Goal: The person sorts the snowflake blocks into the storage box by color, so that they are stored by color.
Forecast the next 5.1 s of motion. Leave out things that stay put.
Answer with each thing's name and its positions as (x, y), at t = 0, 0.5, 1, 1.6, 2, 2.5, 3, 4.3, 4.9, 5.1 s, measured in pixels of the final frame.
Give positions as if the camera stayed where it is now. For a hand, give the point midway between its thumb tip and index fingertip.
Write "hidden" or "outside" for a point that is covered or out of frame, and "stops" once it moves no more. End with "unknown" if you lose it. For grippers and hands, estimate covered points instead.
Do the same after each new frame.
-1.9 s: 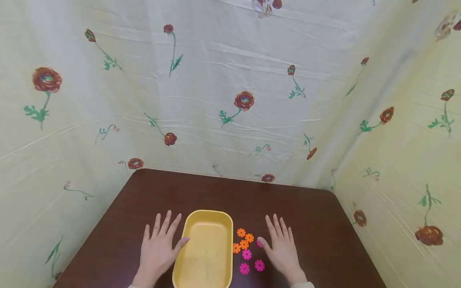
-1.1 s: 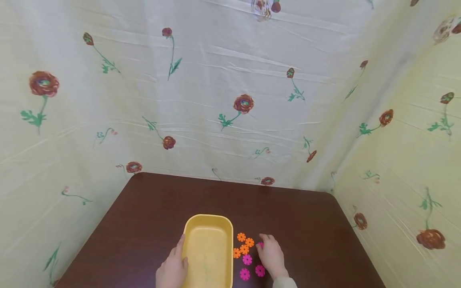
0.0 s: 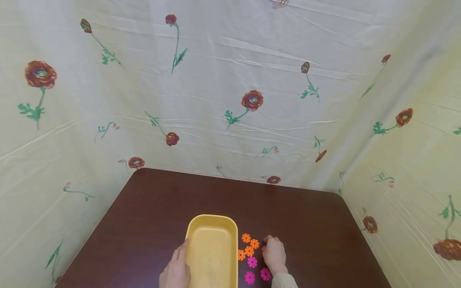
pink snowflake block: (264, 249) (263, 253) (262, 243) (233, 219) (215, 219) (201, 230) (199, 235) stops
right hand: (256, 244) (256, 248) (253, 235) (226, 213) (209, 214) (195, 224) (193, 230) (194, 225) (208, 215) (218, 216)

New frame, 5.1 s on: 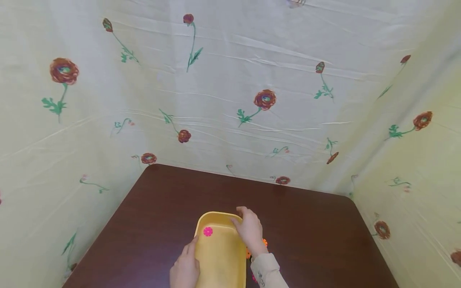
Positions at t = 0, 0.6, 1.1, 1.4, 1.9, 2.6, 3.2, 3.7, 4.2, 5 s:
pink snowflake block: (273, 274) (273, 274) (273, 274) (273, 274) (273, 272) (274, 272) (273, 274) (273, 263) (266, 243) (240, 225)
right hand: (227, 213) (251, 235) (258, 255) (260, 263) (262, 268) (263, 270) (263, 269) (263, 257) (257, 236) (232, 218)

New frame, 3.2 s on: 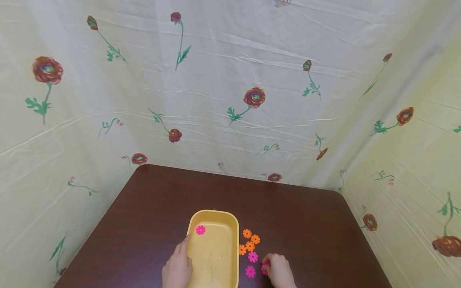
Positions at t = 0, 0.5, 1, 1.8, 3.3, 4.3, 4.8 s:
pink snowflake block: (264, 269) (265, 259) (257, 239) (231, 222) (209, 226) (210, 230) (210, 231)
right hand: (256, 265) (255, 253) (249, 233) (224, 216) (205, 222) (209, 229) (208, 227)

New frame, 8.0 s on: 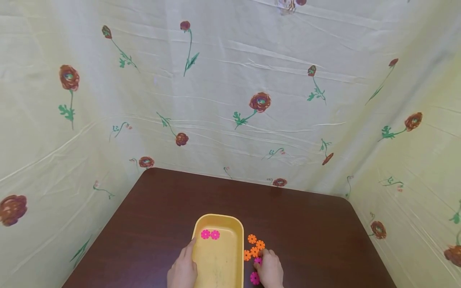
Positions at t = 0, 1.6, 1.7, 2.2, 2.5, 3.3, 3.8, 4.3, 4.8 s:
pink snowflake block: (258, 261) hidden hidden (251, 237) (245, 230) (218, 224) (208, 231) (202, 238) (202, 243)

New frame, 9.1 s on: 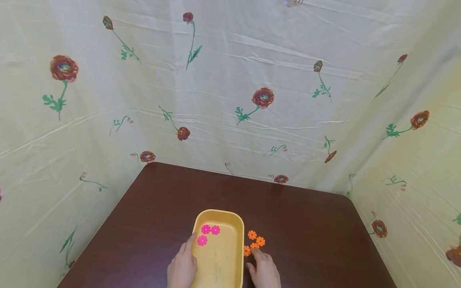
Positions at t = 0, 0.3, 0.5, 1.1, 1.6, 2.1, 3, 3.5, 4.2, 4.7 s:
pink snowflake block: (254, 273) (254, 273) (252, 272) (253, 272) (253, 272) (255, 272) (253, 268) (254, 249) (236, 231) (226, 227)
right hand: (242, 256) (242, 263) (242, 267) (244, 268) (244, 269) (246, 273) (245, 263) (246, 243) (229, 226) (219, 222)

